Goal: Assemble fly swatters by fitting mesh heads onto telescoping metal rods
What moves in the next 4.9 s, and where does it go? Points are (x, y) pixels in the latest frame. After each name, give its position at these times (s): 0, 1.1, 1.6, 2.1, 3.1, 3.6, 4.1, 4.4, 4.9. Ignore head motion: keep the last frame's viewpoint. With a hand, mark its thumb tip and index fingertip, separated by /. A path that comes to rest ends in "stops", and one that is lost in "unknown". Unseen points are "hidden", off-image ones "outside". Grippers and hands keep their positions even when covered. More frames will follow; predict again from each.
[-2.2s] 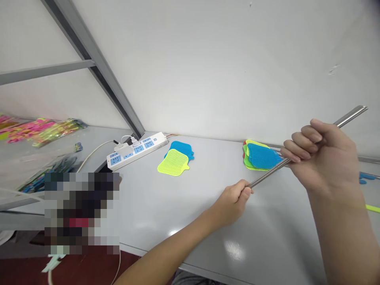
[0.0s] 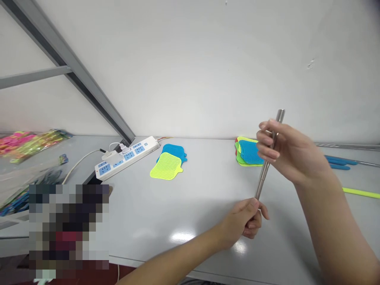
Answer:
pair of telescoping metal rods: (266, 166) (280, 169) (287, 167) (289, 169) (277, 170) (273, 169) stops
left hand: (257, 199)/(266, 220) (257, 202)/(263, 221) (254, 198)/(250, 218) (255, 198)/(247, 217) (255, 197)/(246, 215) (257, 197)/(248, 213) (253, 194)/(252, 215) (248, 191)/(253, 214) (247, 188)/(255, 213)
right hand: (271, 122)/(270, 134) (323, 106)/(317, 127) (342, 107)/(337, 134) (342, 109)/(340, 138) (320, 114)/(316, 143) (312, 115)/(308, 144) (317, 112)/(307, 145) (315, 112)/(307, 143) (309, 115)/(306, 142)

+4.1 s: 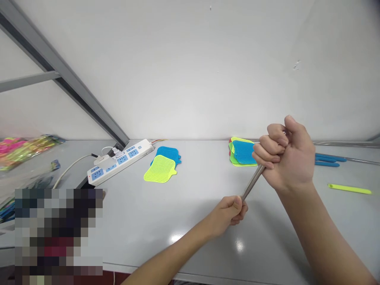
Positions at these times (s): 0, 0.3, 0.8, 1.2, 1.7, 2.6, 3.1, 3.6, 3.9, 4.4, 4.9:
left hand: (243, 195)/(242, 216) (238, 192)/(243, 215) (237, 189)/(245, 214) (238, 190)/(245, 210) (238, 190)/(245, 210) (238, 190)/(245, 209) (238, 190)/(244, 209) (238, 190)/(245, 209) (238, 189)/(244, 209) (237, 189)/(238, 210) (242, 195)/(239, 218)

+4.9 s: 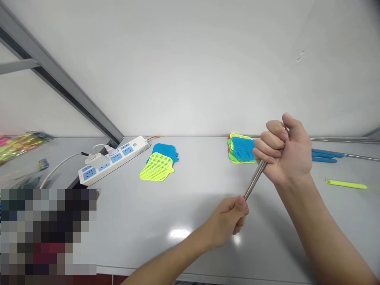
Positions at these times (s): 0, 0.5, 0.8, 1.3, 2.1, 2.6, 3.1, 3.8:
pair of telescoping metal rods: (258, 174) (258, 173) (255, 177) (253, 181) (248, 182) (251, 176) (256, 171) (266, 167)
left hand: (244, 194)/(240, 217) (244, 194)/(239, 218) (244, 195)/(239, 218) (244, 195)/(240, 221) (241, 193)/(241, 219) (237, 189)/(243, 214) (240, 190)/(252, 197) (247, 196)/(253, 199)
right hand: (289, 113)/(288, 141) (289, 114)/(286, 140) (286, 115)/(284, 141) (279, 120)/(278, 143) (270, 120)/(269, 143) (276, 119)/(278, 143) (284, 117)/(288, 140) (305, 109)/(308, 134)

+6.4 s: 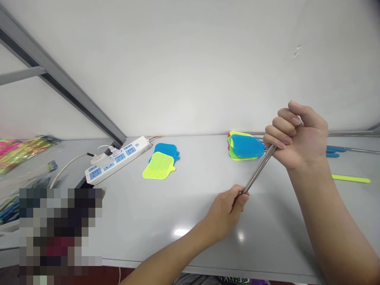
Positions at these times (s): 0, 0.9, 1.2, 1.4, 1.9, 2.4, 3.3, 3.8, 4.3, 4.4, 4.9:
pair of telescoping metal rods: (264, 162) (252, 163) (250, 164) (249, 164) (249, 163) (247, 166) (242, 169) (243, 171) (254, 165) (257, 164) (258, 163)
left hand: (246, 195)/(251, 199) (233, 186)/(236, 195) (232, 185)/(231, 198) (231, 183)/(228, 198) (231, 184)/(227, 199) (232, 185)/(228, 201) (232, 185)/(232, 203) (234, 185)/(242, 204) (233, 184)/(244, 201) (233, 184)/(244, 200) (240, 187)/(241, 202)
right hand: (295, 104)/(301, 126) (284, 111)/(291, 131) (278, 113)/(285, 133) (277, 114)/(284, 134) (276, 113)/(283, 136) (273, 117)/(276, 140) (254, 124)/(263, 143) (252, 123)/(263, 140) (277, 113)/(288, 131) (280, 112)/(291, 130) (284, 110)/(295, 129)

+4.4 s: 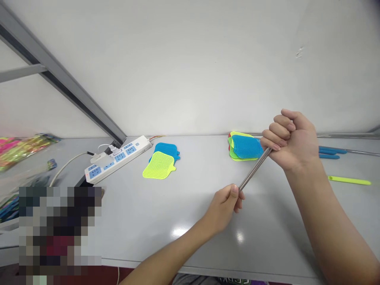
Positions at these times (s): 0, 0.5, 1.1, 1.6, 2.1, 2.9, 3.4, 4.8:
left hand: (235, 185)/(245, 201) (241, 188)/(242, 203) (240, 187)/(243, 201) (239, 188)/(243, 201) (240, 188)/(243, 199) (239, 189)/(240, 205) stops
right hand: (284, 112)/(294, 131) (287, 111)/(298, 130) (286, 112)/(299, 130) (286, 113)/(297, 130) (283, 115)/(294, 131) (287, 110)/(294, 132) (292, 108)/(296, 132) (285, 114)/(285, 136)

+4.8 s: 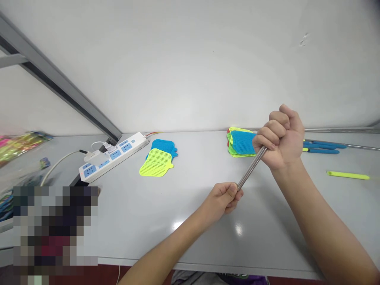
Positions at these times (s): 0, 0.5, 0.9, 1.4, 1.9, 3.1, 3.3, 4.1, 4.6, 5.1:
pair of telescoping metal rods: (255, 162) (249, 165) (245, 165) (244, 164) (245, 159) (237, 163) (239, 163) (246, 159) stops
left hand: (239, 183)/(236, 201) (237, 183)/(234, 200) (236, 180)/(235, 198) (229, 176)/(238, 193) (229, 176)/(235, 184) (227, 178)/(229, 189) (228, 180)/(232, 189) (230, 179)/(229, 192) (232, 181)/(230, 197) (232, 182)/(229, 196)
right hand: (288, 107)/(286, 131) (275, 113)/(275, 135) (264, 117)/(269, 137) (263, 117)/(271, 136) (269, 116)/(276, 134) (260, 120)/(264, 139) (260, 121)/(265, 138) (270, 116)/(276, 134) (268, 117)/(273, 134) (267, 118)/(273, 134)

